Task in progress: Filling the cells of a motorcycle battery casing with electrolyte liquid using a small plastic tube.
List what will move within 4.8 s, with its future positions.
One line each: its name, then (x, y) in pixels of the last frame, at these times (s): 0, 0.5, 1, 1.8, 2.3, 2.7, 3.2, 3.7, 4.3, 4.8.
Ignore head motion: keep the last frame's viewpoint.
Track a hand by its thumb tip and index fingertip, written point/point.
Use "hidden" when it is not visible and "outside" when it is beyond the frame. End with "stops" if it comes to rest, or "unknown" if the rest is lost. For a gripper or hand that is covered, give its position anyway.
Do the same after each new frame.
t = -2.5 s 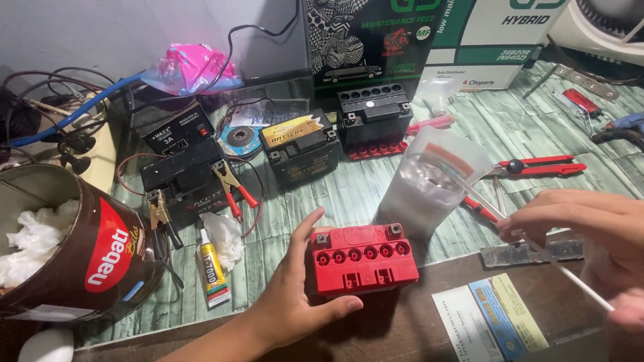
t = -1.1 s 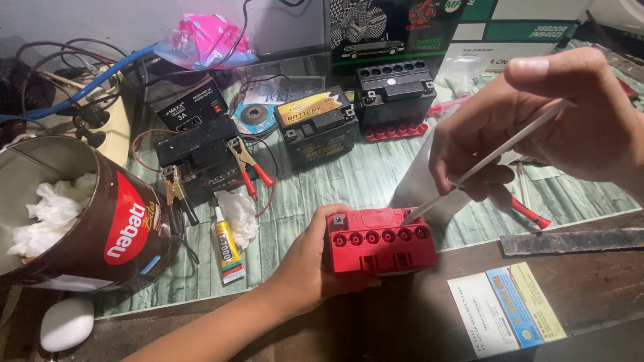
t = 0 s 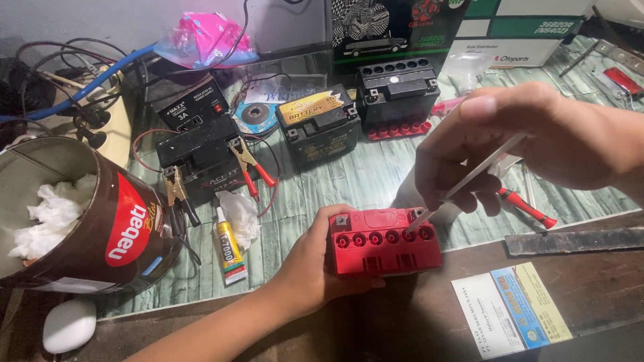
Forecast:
small clear plastic syringe with white plunger: (458, 187) (441, 189) (452, 184) (448, 192) (448, 197) (442, 202) (437, 209) (434, 215) (432, 214) (430, 222)
right hand: (467, 126)/(450, 217) (434, 114)/(417, 217) (425, 212)/(416, 225) (468, 135)/(421, 224) (477, 133)/(428, 232) (461, 168)/(427, 229) (459, 167)/(425, 235) (449, 192)/(428, 240) (441, 186)/(435, 242) (448, 208)/(433, 247)

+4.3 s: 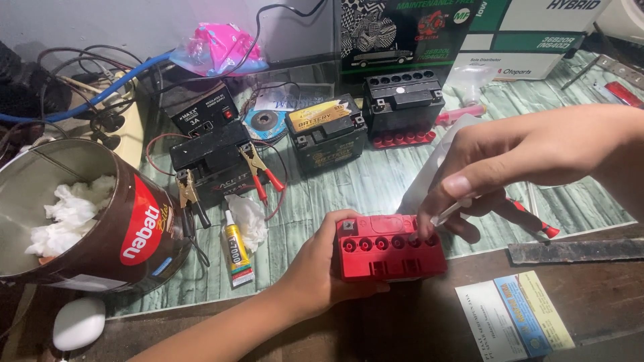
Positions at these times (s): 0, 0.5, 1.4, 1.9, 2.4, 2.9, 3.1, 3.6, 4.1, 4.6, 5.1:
small clear plastic syringe with white plunger: (439, 218) (436, 226) (424, 231) (423, 230) (475, 190) (539, 109) (555, 118) (566, 150) (540, 158) hidden hidden
left hand: (387, 292)/(361, 220) (384, 293)/(361, 219) (385, 291)/(361, 220) (385, 290)/(360, 219) (384, 292)/(360, 219) (389, 293)/(363, 221) (387, 293)/(363, 220) (435, 308)/(416, 214) (541, 301)/(584, 200) (542, 290)/(554, 162) (522, 282)/(544, 149)
right hand: (448, 192)/(440, 246) (454, 212)/(438, 250) (442, 219)/(477, 253) (437, 211)/(486, 236) (518, 154)/(496, 195) (617, 99)/(559, 118) (615, 118)/(564, 126) (599, 143)/(553, 132) (559, 150)/(536, 145) (532, 133)/(546, 137) (525, 123)/(527, 108)

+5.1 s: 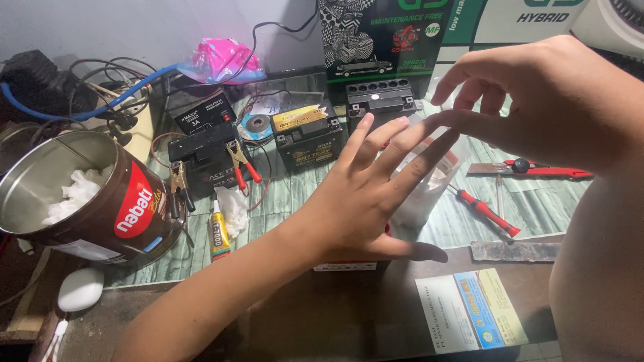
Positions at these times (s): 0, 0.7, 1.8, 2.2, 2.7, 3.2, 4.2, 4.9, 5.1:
small clear plastic syringe with white plunger: hidden (428, 136) (438, 121) (440, 119) (442, 118) (444, 117) (438, 118) (443, 111) (445, 108)
left hand: (442, 261)/(447, 139) (439, 253)/(438, 138) (432, 248)/(438, 129) (434, 249)/(439, 133) (434, 249)/(438, 137) (434, 251)/(438, 139) (430, 247)/(432, 137) (431, 246)/(431, 144) (431, 249)/(435, 142)
right hand: (444, 119)/(448, 107) (435, 121)/(436, 106) (435, 96)/(435, 72) (440, 87)/(439, 62) (440, 79)/(442, 53) (444, 80)/(482, 73) (435, 75)/(457, 60) (472, 35)/(485, 36) (482, 25)/(496, 24)

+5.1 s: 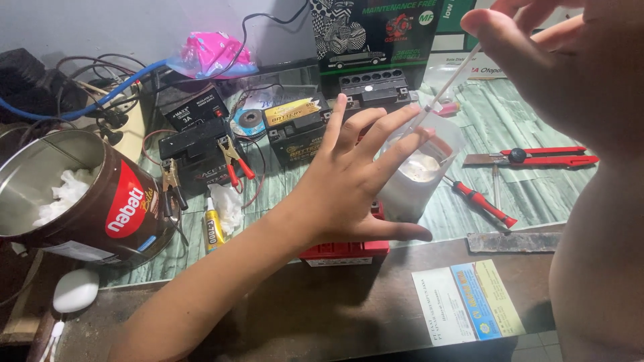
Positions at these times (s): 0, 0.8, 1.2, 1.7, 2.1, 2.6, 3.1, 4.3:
small clear plastic syringe with white plunger: (438, 99) (450, 108) (457, 117) (459, 128) (458, 133) (475, 123) (510, 112) (510, 114)
left hand: (426, 243)/(428, 133) (432, 246)/(432, 128) (433, 251)/(434, 133) (433, 256)/(435, 139) (434, 257)/(436, 143) (428, 253)/(431, 165) (420, 229)/(420, 117) (375, 204)/(368, 101)
right hand: (475, 10)/(490, 8) (470, 43)/(451, 76) (518, 39)/(440, 125) (508, 42)/(438, 137) (499, 45)/(438, 143) (520, 32)/(460, 135) (599, 7)/(490, 116) (587, 11)/(487, 119)

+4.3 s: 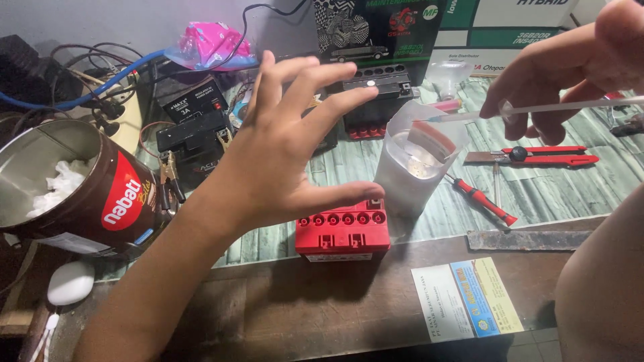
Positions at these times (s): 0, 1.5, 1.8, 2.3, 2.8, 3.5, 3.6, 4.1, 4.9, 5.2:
small clear plastic syringe with white plunger: (513, 111) (412, 186) (415, 183) (399, 176) (393, 180) (367, 185) (375, 184) (378, 182) (373, 183) (369, 185)
left hand: (377, 198)/(372, 94) (314, 267)/(307, 201) stops
right hand: (595, 6)/(489, 116) (439, 78)/(431, 197) (417, 94)/(418, 203) (389, 88)/(403, 196) (380, 104)/(389, 198) (345, 122)/(372, 203) (352, 122)/(383, 201) (355, 98)/(381, 202) (346, 116)/(379, 199) (339, 126)/(381, 199)

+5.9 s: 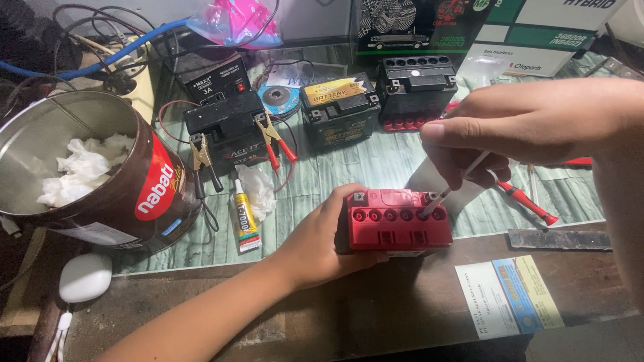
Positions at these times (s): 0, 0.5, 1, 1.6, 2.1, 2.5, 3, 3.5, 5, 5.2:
small clear plastic syringe with white plunger: (453, 184) (451, 186) (447, 188) (446, 191) (442, 195) (440, 196) (439, 197) (434, 199) (531, 111) (524, 115)
left hand: (382, 260)/(365, 191) (383, 260)/(366, 191) (382, 260)/(365, 191) (382, 260)/(366, 191) (381, 260)/(365, 191) (382, 260)/(366, 192) (383, 259)/(365, 192) (383, 260)/(366, 189) (527, 130)/(530, 102) (540, 113)/(537, 104)
right hand: (425, 135)/(474, 193) (423, 140)/(472, 198) (420, 151)/(472, 197) (417, 157)/(465, 194) (421, 165)/(465, 193) (422, 172)/(463, 189) (416, 176)/(458, 192) (411, 183)/(469, 180) (551, 101)/(567, 96) (544, 106)/(556, 96)

